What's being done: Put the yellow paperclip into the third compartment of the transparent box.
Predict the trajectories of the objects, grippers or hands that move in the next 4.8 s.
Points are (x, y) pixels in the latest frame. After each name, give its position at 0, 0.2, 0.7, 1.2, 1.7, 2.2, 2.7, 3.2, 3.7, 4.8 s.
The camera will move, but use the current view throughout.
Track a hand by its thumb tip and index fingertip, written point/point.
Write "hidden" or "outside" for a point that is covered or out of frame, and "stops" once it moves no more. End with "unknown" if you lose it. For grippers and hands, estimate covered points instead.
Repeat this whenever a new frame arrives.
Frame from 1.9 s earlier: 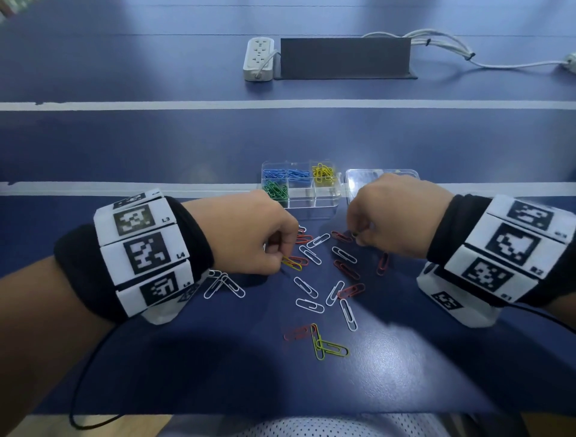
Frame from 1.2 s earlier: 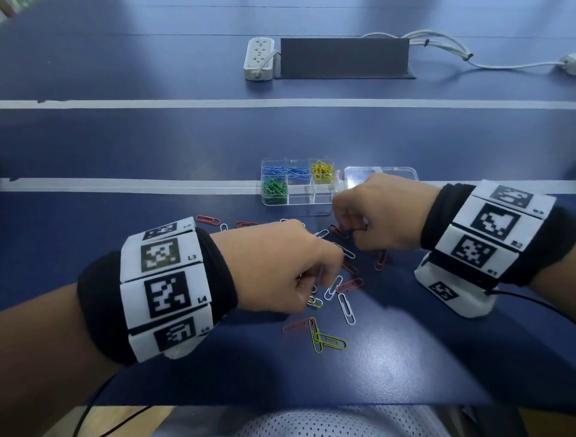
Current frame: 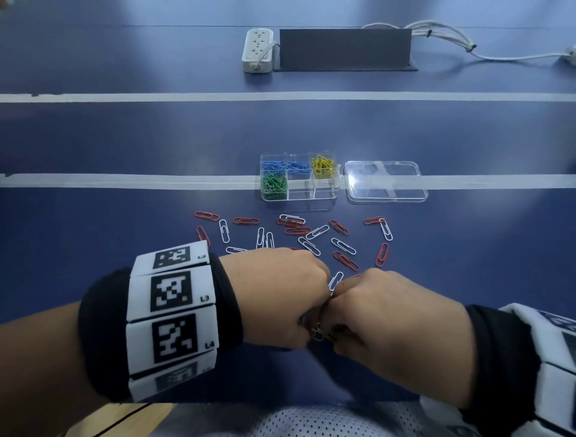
left hand: (312, 320)/(297, 306) (312, 326)/(311, 314) (306, 289)/(311, 283) (302, 139)/(317, 126) (322, 149)/(344, 141) (317, 171)/(329, 167) (309, 226)/(304, 216) (305, 213)/(306, 216) (279, 217)/(312, 201) (305, 252)/(300, 257)
right hand: (330, 327)/(313, 325) (340, 328)/(313, 324) (361, 192)/(351, 198) (315, 149)/(320, 151) (352, 152)/(347, 154) (361, 189)/(350, 193) (361, 206)/(342, 211) (333, 221)/(321, 225) (332, 208)/(320, 220) (346, 256)/(331, 249)

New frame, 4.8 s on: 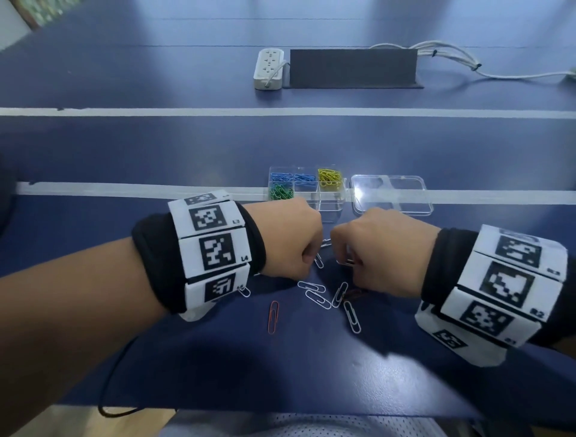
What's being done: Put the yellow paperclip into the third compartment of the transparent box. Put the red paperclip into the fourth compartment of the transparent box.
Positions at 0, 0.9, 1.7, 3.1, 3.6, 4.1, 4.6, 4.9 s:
left hand: (310, 262)/(306, 268) (270, 254)/(262, 243) (238, 236)/(239, 246) (296, 164)/(297, 165) (302, 171)/(306, 171) (311, 177)/(315, 176) (307, 186)/(320, 173) (270, 216)/(264, 211)
right hand: (351, 268)/(337, 260) (343, 259)/(344, 256) (344, 262)/(334, 266) (311, 171)/(298, 179) (315, 175)/(288, 152) (333, 171)/(308, 138) (313, 211)/(320, 207) (317, 209)/(330, 209)

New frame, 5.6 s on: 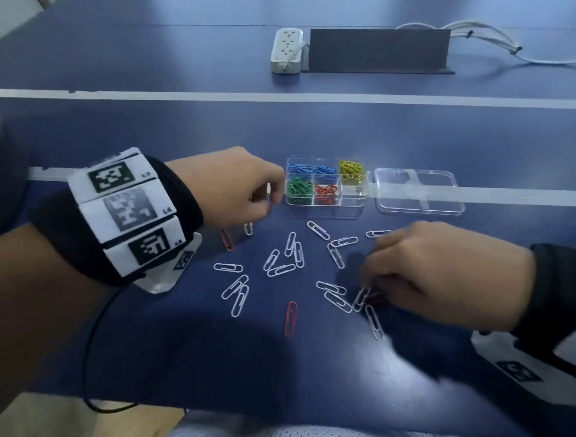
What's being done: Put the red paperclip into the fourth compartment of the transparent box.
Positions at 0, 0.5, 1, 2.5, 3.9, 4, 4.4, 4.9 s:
red paperclip: (227, 239) (227, 239) (227, 239) (215, 242) hidden hidden hidden hidden
white paperclip: (379, 233) (379, 233) (379, 233) (379, 233) (379, 233) (379, 233) (379, 233) (360, 231)
left hand: (268, 199)/(277, 203) (246, 218)/(249, 212) (238, 219)/(247, 220) (212, 223)/(230, 226) (319, 169)/(338, 175) (328, 168)/(348, 173) (316, 177)/(334, 175) (258, 238)/(272, 226)
right hand: (372, 283)/(359, 289) (356, 279)/(330, 277) (269, 305)/(285, 310) (354, 189)/(335, 198) (360, 161)/(343, 163) (370, 167)/(356, 167) (383, 207)/(365, 209) (359, 227)/(340, 233)

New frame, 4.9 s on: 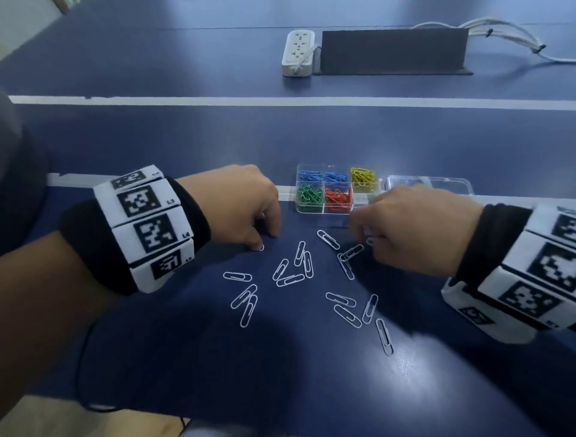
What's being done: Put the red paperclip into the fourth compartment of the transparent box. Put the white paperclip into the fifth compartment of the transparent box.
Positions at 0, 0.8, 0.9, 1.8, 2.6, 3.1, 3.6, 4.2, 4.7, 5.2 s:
white paperclip: (353, 251) (353, 251) (353, 251) (343, 243) hidden hidden hidden hidden hidden hidden
white paperclip: (328, 239) (348, 229) (355, 232) hidden hidden hidden hidden hidden hidden hidden
white paperclip: (426, 261) (426, 261) (426, 261) (426, 261) (426, 261) (426, 261) (413, 264) hidden hidden hidden
white paperclip: (300, 253) (300, 253) (299, 255) (293, 233) hidden hidden hidden hidden hidden hidden
left hand: (269, 247)/(282, 234) (283, 220)/(294, 235) (304, 231)/(296, 235) (305, 209)/(322, 221) (356, 173)/(369, 141) (384, 163)/(393, 133) (304, 265)/(315, 243) (315, 256)/(311, 258) (259, 227)/(284, 239) (279, 275)/(299, 272)
right hand: (371, 238)/(352, 244) (349, 230)/(330, 242) (349, 243)/(332, 249) (352, 254)/(343, 255) (370, 171)/(364, 165) (424, 171)/(393, 162) (411, 262)/(399, 257) (340, 258)/(334, 259) (292, 264)/(285, 265) (325, 256)/(303, 261)

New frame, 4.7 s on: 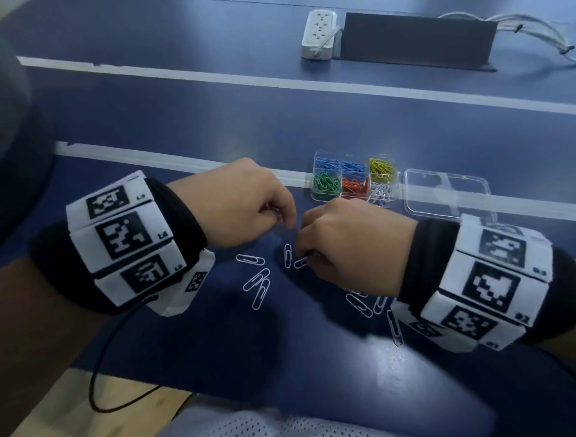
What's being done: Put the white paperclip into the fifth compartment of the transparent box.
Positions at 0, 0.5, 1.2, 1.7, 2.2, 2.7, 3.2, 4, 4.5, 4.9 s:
white paperclip: (395, 327) (395, 327) (395, 327) (395, 327) (387, 309) (371, 283) hidden hidden hidden hidden
white paperclip: (381, 304) (381, 304) (381, 304) (381, 304) (372, 294) (366, 284) (367, 294) hidden hidden hidden
white paperclip: (354, 287) (354, 287) (354, 287) (354, 287) (354, 287) (354, 287) (354, 287) (354, 287) (348, 274) hidden
white paperclip: (250, 259) (250, 259) (250, 259) (250, 259) (250, 259) (265, 271) hidden hidden hidden hidden
white paperclip: (256, 279) (256, 279) (256, 279) (256, 279) (256, 279) (262, 280) (276, 296) (324, 257) hidden hidden
white paperclip: (261, 294) (261, 294) (261, 294) (261, 294) (261, 294) (259, 296) (279, 300) (327, 264) hidden hidden
left hand: (276, 212)/(300, 225) (292, 262)/(311, 260) (362, 190)/(373, 194) (402, 182)/(401, 176) (336, 242)/(332, 236) (289, 307)/(286, 266) (283, 288)/(300, 289) (328, 259)/(343, 269) (358, 241)/(371, 257) (360, 278)/(362, 276)
right hand: (307, 251)/(299, 252) (341, 246)/(317, 249) (394, 172)/(367, 164) (424, 220)/(408, 219) (379, 300)/(375, 290) (367, 296)/(348, 277) (370, 288)/(368, 295) (368, 279)/(348, 276) (361, 299)/(353, 291) (382, 290)/(339, 278)

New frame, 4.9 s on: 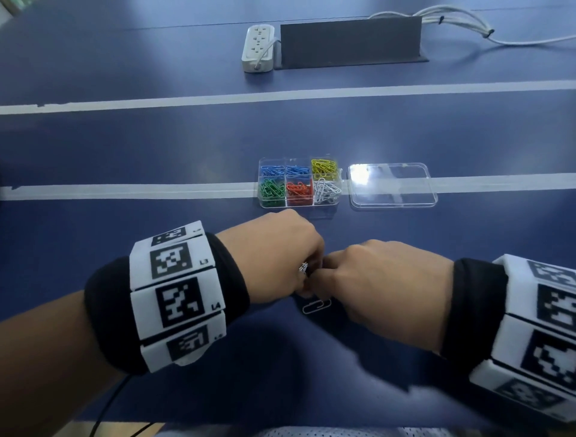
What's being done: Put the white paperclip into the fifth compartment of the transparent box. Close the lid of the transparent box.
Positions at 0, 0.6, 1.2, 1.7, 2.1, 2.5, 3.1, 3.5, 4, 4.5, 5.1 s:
transparent box lid: (392, 185) (392, 185) (392, 185) (392, 185) (392, 185) (392, 185) (392, 185) (391, 184) (389, 183) (387, 182) (297, 161)
left hand: (312, 277)/(314, 274) (301, 256)/(311, 257) (298, 167)/(316, 156) (316, 163)/(331, 148) (337, 168)/(349, 166) (326, 167)/(345, 162) (306, 179)/(310, 150) (261, 220)/(263, 153) (269, 212)/(267, 160) stops
right hand: (331, 285)/(290, 280) (320, 285)/(306, 285) (331, 189)/(320, 191) (364, 150)/(329, 149) (380, 161)/(348, 160) (348, 187)/(331, 192) (341, 224)/(334, 219) (340, 183)/(348, 191) (327, 177)/(304, 185) (388, 213)/(364, 149) (303, 190)/(290, 140)

